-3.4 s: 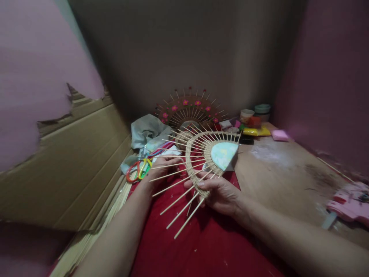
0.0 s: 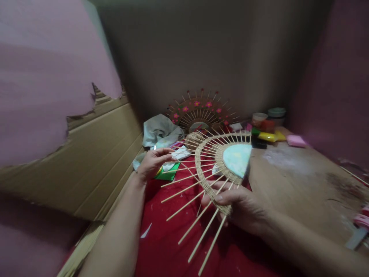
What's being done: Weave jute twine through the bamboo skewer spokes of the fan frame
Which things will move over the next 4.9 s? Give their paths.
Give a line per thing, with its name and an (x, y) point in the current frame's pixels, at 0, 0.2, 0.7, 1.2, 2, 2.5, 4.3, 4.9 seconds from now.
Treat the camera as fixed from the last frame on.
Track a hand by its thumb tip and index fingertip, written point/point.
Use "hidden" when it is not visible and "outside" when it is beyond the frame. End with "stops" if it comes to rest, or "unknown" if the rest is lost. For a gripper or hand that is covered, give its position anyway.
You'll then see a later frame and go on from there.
woven bamboo skewer fan frame with pale blue center: (213, 164) (217, 163) (218, 164) (218, 164) (213, 165) (218, 162) (272, 220) (228, 188)
left hand: (173, 156)/(174, 152) (175, 158)/(177, 152) (175, 155)/(178, 153) (177, 153)/(174, 149) (202, 162)/(201, 155) (190, 157)/(188, 153) (205, 183)/(192, 191) (191, 164)/(187, 167)
right hand: (217, 201)/(202, 186) (220, 201)/(206, 186) (222, 204)/(208, 188) (227, 203)/(210, 189) (225, 221)/(201, 202) (222, 215)/(204, 194) (223, 169)/(203, 149) (203, 162)/(199, 162)

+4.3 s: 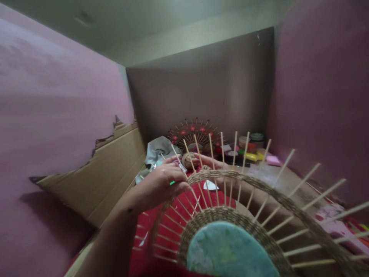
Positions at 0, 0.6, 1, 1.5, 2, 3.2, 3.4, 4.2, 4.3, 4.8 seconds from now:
woven bamboo skewer fan frame with pale blue center: (231, 209) (213, 197) (209, 197) (208, 197) (212, 199) (217, 200) (218, 198) (204, 211) stops
jute twine strand: hidden hidden hidden (191, 174) (199, 169) (204, 158) (204, 155) (197, 160) (196, 159) (201, 160)
left hand: (190, 186)/(182, 193) (185, 177)/(181, 180) (180, 175)/(176, 169) (188, 178)/(191, 184) (192, 175)/(195, 177) (196, 170)/(195, 178) (200, 168)/(196, 177) (195, 176)/(191, 183) stops
right hand: (201, 177)/(191, 164) (193, 176)/(191, 176) (193, 175)/(193, 178) (192, 175)/(196, 177) (202, 167)/(208, 168) (215, 148)/(215, 148) (215, 146)/(213, 146) (200, 144)/(208, 145) (196, 142)/(204, 144) (210, 151)/(213, 151)

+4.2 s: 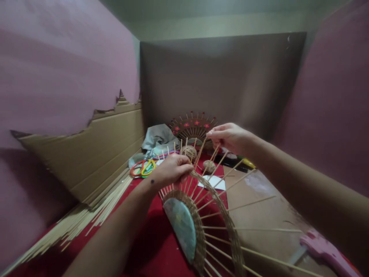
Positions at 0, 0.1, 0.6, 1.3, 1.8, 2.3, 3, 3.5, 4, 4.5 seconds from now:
woven bamboo skewer fan frame with pale blue center: (197, 206) (197, 206) (196, 206) (196, 208) (194, 207) (195, 209) (195, 209) (195, 211) (193, 210) (193, 213)
jute twine strand: (200, 152) (198, 152) (203, 153) (207, 184) (210, 185) (214, 166) (215, 165) (210, 190) (206, 188) (207, 184)
left hand: (194, 168)/(188, 175) (193, 169)/(187, 175) (192, 167)/(187, 174) (190, 170)/(191, 174) (199, 173)/(199, 180) (199, 174)/(197, 181) (198, 173)/(195, 180) (198, 173)/(194, 181) (197, 172)/(193, 181) (200, 173)/(202, 172)
right hand: (206, 136)/(214, 139) (203, 134)/(211, 138) (216, 147)/(218, 147) (220, 196)/(214, 194) (220, 196)/(215, 194) (229, 156)/(233, 161) (231, 156)/(237, 157) (219, 206)/(217, 209) (221, 208)/(210, 190) (222, 202)/(214, 193)

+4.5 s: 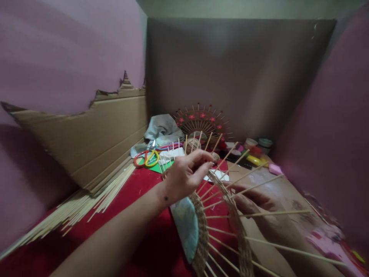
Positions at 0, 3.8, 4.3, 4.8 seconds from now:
woven bamboo skewer fan frame with pale blue center: (203, 206) (208, 185) (212, 188) (217, 191)
jute twine strand: (218, 178) hidden hidden (236, 173)
left hand: (212, 166)/(214, 165) (201, 160)/(194, 165) (215, 158)/(215, 158) (234, 171)/(229, 178)

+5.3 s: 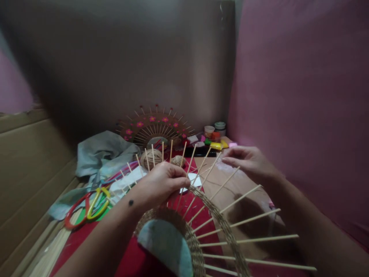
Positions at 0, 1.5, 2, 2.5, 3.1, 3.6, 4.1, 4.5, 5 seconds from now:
woven bamboo skewer fan frame with pale blue center: (184, 218) (183, 215) (187, 219) (191, 224) (188, 223) (186, 224) (186, 226) (185, 220) (182, 220)
jute twine strand: (206, 170) hidden hidden (203, 191) (220, 177) (218, 180) (228, 183) (228, 188) (202, 193)
left hand: (192, 183)/(188, 192) (188, 180)/(185, 190) (189, 172)/(188, 173) (197, 187)/(193, 196) (195, 187)/(189, 197) (194, 189)/(189, 199) (195, 189)/(189, 199) (189, 182)/(183, 191) (187, 183)/(182, 193)

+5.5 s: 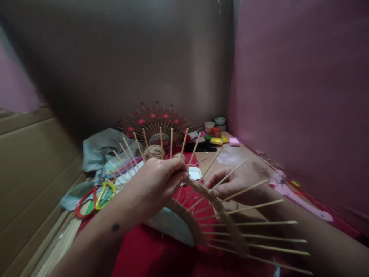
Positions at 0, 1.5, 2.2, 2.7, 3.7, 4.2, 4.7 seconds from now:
woven bamboo skewer fan frame with pale blue center: (178, 205) (177, 197) (181, 195) (182, 195) (182, 196) (180, 191) (177, 188)
jute twine strand: (199, 184) (211, 178) (231, 170) (232, 167) (235, 168) (217, 171) (204, 174)
left hand: (186, 174)/(184, 182) (193, 172)/(191, 181) (196, 172)/(193, 180) (193, 170)/(191, 180) (194, 172)/(189, 180) (192, 170)/(191, 177) (189, 166)/(187, 172)
right hand: (212, 196)/(205, 189) (232, 177)/(232, 177) (275, 177)/(272, 172) (291, 166)/(286, 163) (293, 165)/(285, 163) (248, 178)/(239, 173) (225, 192)/(221, 192)

